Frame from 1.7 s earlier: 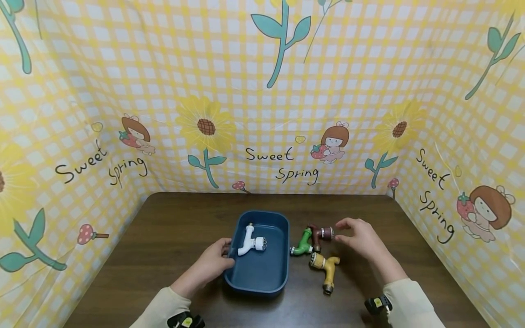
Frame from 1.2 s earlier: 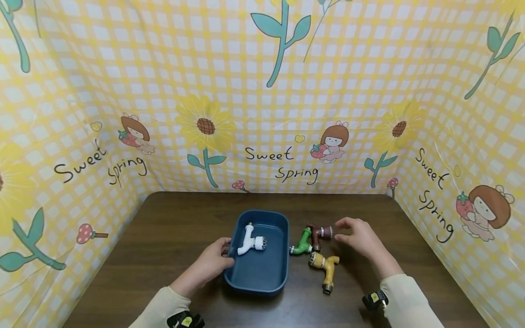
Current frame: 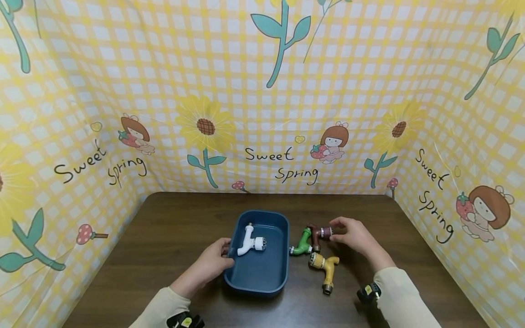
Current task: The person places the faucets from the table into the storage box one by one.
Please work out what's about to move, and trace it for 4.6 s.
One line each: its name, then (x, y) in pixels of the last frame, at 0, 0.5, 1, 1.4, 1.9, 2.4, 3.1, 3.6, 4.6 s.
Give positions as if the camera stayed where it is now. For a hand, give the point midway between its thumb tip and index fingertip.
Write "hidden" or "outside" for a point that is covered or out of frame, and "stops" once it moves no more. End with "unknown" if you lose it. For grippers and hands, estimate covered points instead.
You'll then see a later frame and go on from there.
brown faucet: (319, 235) (319, 235) (319, 235) (319, 236) (319, 235) (320, 234) (320, 231) (319, 225) (313, 222)

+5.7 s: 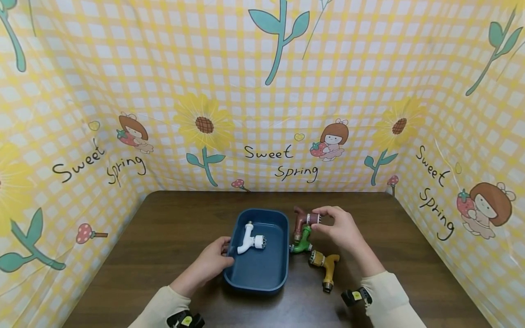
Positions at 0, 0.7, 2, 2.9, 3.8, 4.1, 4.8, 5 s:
brown faucet: (303, 219) (296, 220) (284, 222) (279, 223) (276, 226) (275, 226) stops
right hand: (303, 218) (297, 217) (284, 218) (278, 220) (274, 223) stops

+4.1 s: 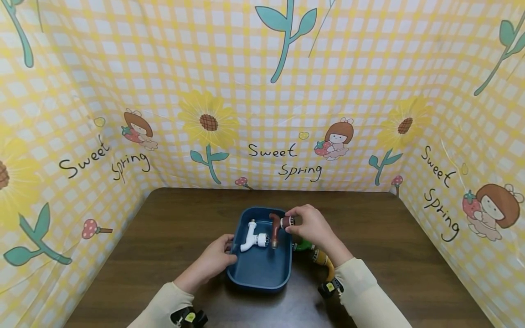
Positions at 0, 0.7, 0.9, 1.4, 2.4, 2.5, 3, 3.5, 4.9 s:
brown faucet: (278, 224) (276, 226) (275, 227) (274, 228) (274, 229) (274, 229) (274, 230) stops
right hand: (276, 222) (274, 224) (274, 224) (272, 224) (272, 224) (271, 224) (270, 225) (268, 225) (266, 228)

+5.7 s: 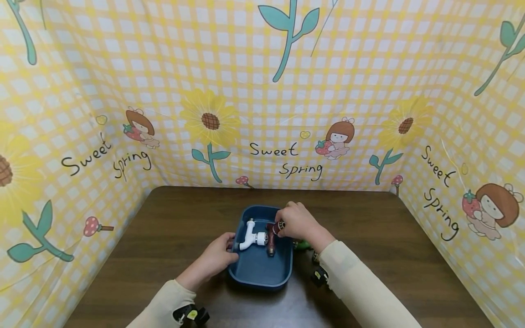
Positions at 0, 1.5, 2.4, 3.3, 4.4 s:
right hand: (268, 228) (266, 223) (268, 220) (279, 220) (304, 224)

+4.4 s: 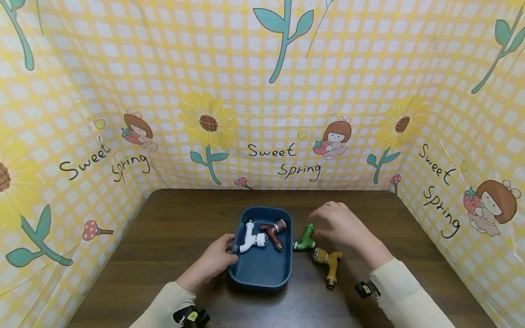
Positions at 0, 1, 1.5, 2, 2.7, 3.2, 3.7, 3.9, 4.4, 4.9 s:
right hand: (303, 224) (325, 231) (329, 238) (329, 247) (328, 251) (327, 253) (325, 253) (324, 253) (323, 251) (324, 246)

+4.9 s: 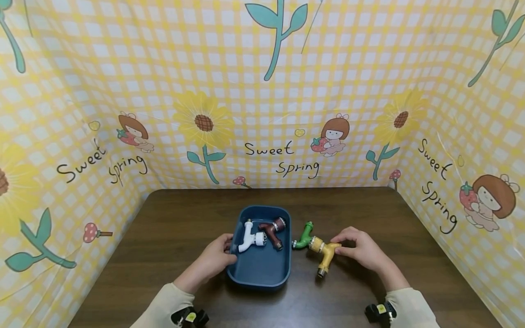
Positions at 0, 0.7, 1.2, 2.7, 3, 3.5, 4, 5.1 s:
yellow faucet: (326, 251) (321, 242) (315, 241) (295, 236) (291, 235) (281, 233) (272, 234) (262, 244)
right hand: (323, 244) (319, 236) (313, 236) (294, 229) (290, 228) (279, 226) (271, 227) (259, 235)

